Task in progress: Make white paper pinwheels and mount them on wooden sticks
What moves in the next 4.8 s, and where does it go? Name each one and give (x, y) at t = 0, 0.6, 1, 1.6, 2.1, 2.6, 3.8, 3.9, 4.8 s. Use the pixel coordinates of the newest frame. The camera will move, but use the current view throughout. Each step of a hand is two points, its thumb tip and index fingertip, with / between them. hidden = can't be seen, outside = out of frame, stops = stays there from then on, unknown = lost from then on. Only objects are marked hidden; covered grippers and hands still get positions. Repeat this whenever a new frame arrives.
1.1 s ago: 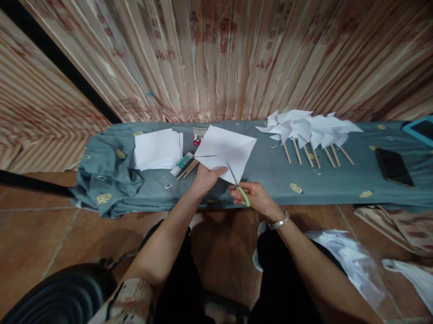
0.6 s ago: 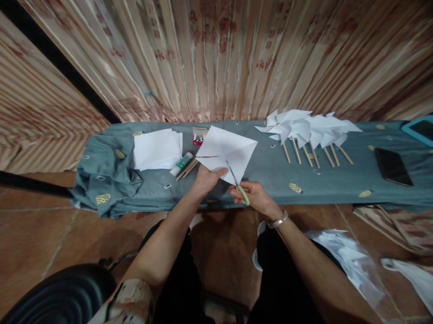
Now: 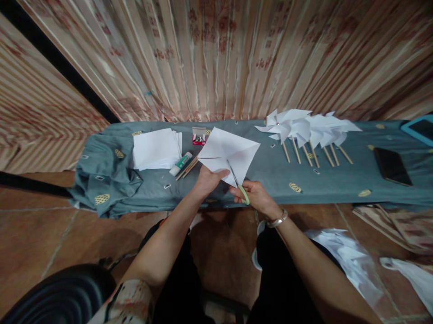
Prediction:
white paper square with diagonal slits: (228, 155) (226, 156) (219, 153) (226, 171) (234, 168) (240, 148) (209, 144) stops
green-handled scissors: (237, 184) (238, 184) (237, 192) (272, 164) (264, 163) (274, 154) (234, 186) stops
left hand: (229, 171)/(224, 164) (229, 171)/(224, 163) (223, 167)/(218, 157) (220, 184)/(218, 177) (223, 172)/(224, 172) (222, 157)/(224, 159) (198, 152)/(204, 147) stops
right hand: (228, 193)/(234, 195) (228, 192)/(232, 194) (230, 205)/(230, 200) (262, 167)/(259, 168) (251, 171)/(254, 166) (258, 156)/(261, 156) (232, 193)/(223, 195) stops

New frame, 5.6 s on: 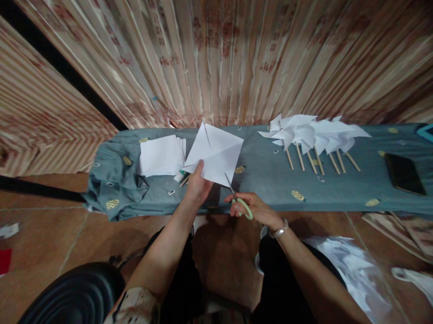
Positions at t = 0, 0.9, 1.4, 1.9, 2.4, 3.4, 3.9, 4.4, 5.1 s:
white paper square with diagonal slits: (214, 155) (212, 155) (211, 154) (217, 158) (218, 158) (222, 163) (221, 162) (222, 164) (224, 165)
left hand: (202, 161)/(209, 155) (201, 161)/(205, 155) (200, 160)/(205, 155) (206, 164)/(211, 158) (206, 164)/(212, 158) (211, 167)/(216, 164) (210, 167)/(216, 163) (211, 167)/(215, 163) (213, 169)/(218, 165)
right hand: (232, 206)/(225, 204) (227, 206)/(226, 204) (225, 205)/(226, 205) (227, 205)/(225, 203) (227, 205)/(227, 205) (228, 204)/(229, 205) (228, 204)/(230, 206) (228, 204)/(230, 208) (228, 203)/(235, 209)

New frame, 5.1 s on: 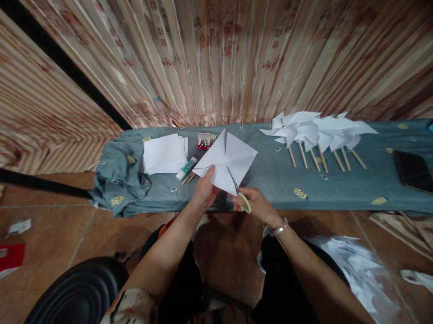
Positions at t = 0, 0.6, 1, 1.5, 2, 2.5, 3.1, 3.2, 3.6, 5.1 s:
white paper square with diagonal slits: (225, 162) (223, 164) (219, 161) (243, 190) (256, 172) (241, 169) (229, 153) (231, 153) stops
green-handled scissors: (238, 191) (237, 196) (269, 194) (276, 176) (288, 172) (273, 175) (258, 201) (257, 200) stops
left hand: (214, 166)/(219, 163) (212, 164)/(216, 159) (207, 163)/(210, 159) (233, 185)/(235, 183) (245, 182)/(243, 176) (240, 177)/(234, 170) (228, 164)/(217, 150) (230, 165)/(219, 150) (232, 168)/(225, 156) (230, 167)/(224, 155)
right hand: (229, 199)/(236, 206) (231, 203)/(232, 209) (262, 199)/(256, 197) (262, 188)/(264, 177) (270, 176)/(273, 169) (260, 180)/(260, 177) (250, 214)/(249, 213) stops

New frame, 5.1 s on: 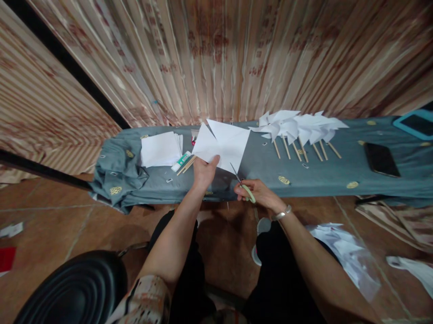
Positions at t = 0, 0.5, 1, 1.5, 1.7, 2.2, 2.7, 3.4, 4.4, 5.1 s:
white paper square with diagonal slits: (221, 146) (220, 145) (222, 146) (224, 146) (224, 146) (228, 150) (230, 151) (227, 151) stops
left hand: (219, 156)/(214, 146) (218, 155)/(212, 146) (220, 157)/(215, 147) (221, 157)/(216, 147) (221, 157)/(216, 148) (224, 160)/(221, 152) (226, 161)/(223, 156) (226, 162)/(222, 157) (224, 163)/(220, 160) (223, 163)/(220, 162)
right hand: (233, 191)/(237, 195) (233, 192)/(237, 194) (233, 191)/(236, 193) (233, 190)/(236, 191) (233, 190)/(236, 191) (234, 189)/(236, 191) (233, 189)/(236, 190) (231, 187)/(232, 189) stops

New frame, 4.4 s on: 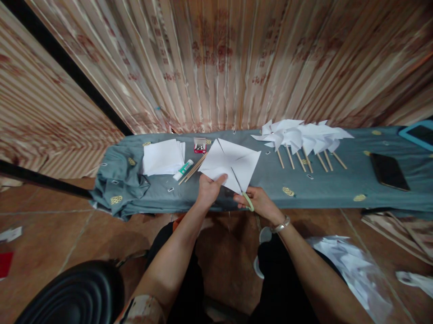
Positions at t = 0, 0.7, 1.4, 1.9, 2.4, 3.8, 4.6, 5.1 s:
white paper square with diagonal slits: (230, 164) (228, 164) (218, 166) (225, 168) (223, 164) stops
green-handled scissors: (242, 191) (241, 191) (247, 194) (257, 168) (256, 167) stops
green and white glue stick: (184, 169) (184, 169) (184, 169) (184, 169) (184, 169) (184, 169) (214, 162) (211, 165)
white glue stick cap: (177, 176) (177, 176) (177, 176) (177, 176) (177, 176) hidden hidden (222, 182)
left hand: (227, 175)/(223, 170) (227, 175)/(223, 172) (218, 172)/(212, 164) (224, 176)/(220, 170) (210, 171)/(200, 155) (183, 176)/(183, 169) (215, 172)/(215, 168) (216, 168)/(216, 166)
right hand: (233, 199)/(235, 202) (231, 198)/(234, 201) (243, 207)/(247, 206) (258, 176)/(267, 168) (259, 174)/(263, 171) (231, 177)/(230, 169) (213, 174)/(214, 173) (222, 179)/(222, 180)

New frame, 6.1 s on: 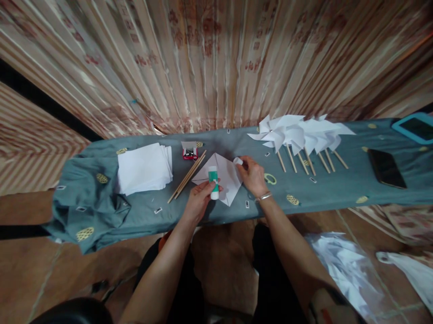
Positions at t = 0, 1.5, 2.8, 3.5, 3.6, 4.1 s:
green and white glue stick: (214, 182) (223, 189) (247, 164) (232, 168) stops
left hand: (216, 182)/(220, 182) (226, 193)/(232, 190) (228, 194)/(229, 182) stops
right hand: (239, 165)/(237, 160) (224, 203)/(220, 198) (238, 171)/(241, 169) (226, 173)/(228, 169) (227, 172)/(228, 169) (226, 172)/(230, 172)

